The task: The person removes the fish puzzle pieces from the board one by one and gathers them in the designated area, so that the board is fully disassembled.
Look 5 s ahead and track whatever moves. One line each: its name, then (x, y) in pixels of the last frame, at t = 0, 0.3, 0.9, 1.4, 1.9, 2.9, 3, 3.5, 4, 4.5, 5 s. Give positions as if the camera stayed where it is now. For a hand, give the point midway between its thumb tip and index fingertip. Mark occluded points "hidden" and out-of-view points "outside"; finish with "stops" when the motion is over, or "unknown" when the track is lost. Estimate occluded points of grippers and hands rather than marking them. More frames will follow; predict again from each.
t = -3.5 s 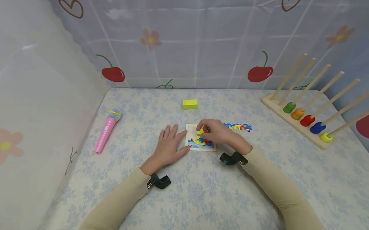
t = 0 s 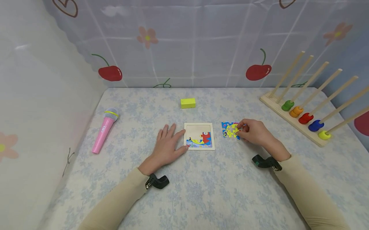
red puzzle piece: (206, 135) (206, 135) (206, 135) (206, 135) (206, 135) (206, 135) (206, 135) (206, 135) (210, 129) (238, 126) (248, 128)
right hand: (239, 132) (239, 132) (239, 131) (238, 130) (212, 132) (206, 139) (206, 139) (205, 138) (213, 129) (240, 126) (249, 128)

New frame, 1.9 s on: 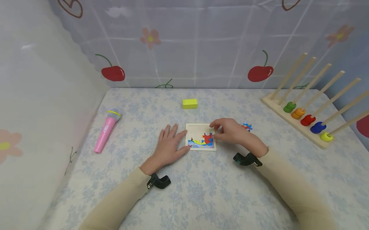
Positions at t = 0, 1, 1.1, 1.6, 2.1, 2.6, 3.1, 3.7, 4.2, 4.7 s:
red puzzle piece: (208, 137) (208, 136) (208, 136) (208, 135) (212, 129) (240, 127) (249, 129) (247, 132) stops
right hand: (214, 133) (208, 139) (207, 140) (207, 138) (214, 129) (241, 127) (251, 129) (249, 133) stops

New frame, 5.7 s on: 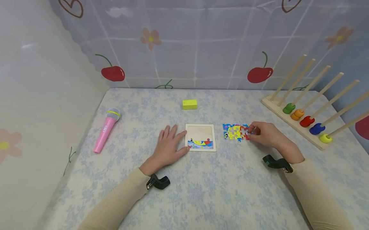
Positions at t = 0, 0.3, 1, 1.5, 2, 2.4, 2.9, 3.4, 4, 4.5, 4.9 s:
light blue corner puzzle piece with pink spot: (192, 144) (192, 144) (192, 144) (192, 144) (192, 144) (192, 144) (192, 143) (192, 141) (193, 139) (196, 138) (217, 132)
right hand: (251, 135) (251, 135) (250, 134) (223, 137) (194, 141) (192, 143) (192, 144) (193, 142) (194, 139) (197, 138) (217, 132)

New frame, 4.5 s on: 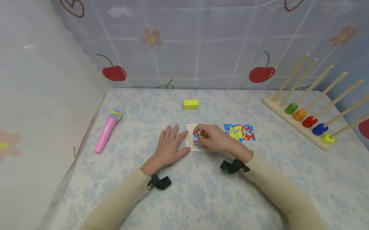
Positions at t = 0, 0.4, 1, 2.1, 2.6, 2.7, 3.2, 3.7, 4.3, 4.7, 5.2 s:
light blue corner puzzle piece with pink spot: (197, 139) (218, 132) (232, 143) (231, 144) (230, 144) (230, 144) (230, 143) (230, 144) hidden hidden hidden
right hand: (198, 138) (218, 132) (237, 142) (235, 145) (235, 145) (235, 145) (235, 145) (235, 144) (213, 139) (202, 144) (202, 145)

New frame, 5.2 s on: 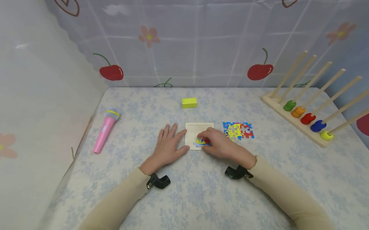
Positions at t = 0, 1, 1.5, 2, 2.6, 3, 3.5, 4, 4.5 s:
yellow and blue edge puzzle piece: (200, 142) (200, 142) (199, 143) (201, 140) (209, 131) (226, 131) (241, 139) (238, 141) (237, 142)
right hand: (201, 144) (201, 145) (200, 144) (202, 141) (210, 132) (228, 131) (246, 140) (243, 142) (243, 142)

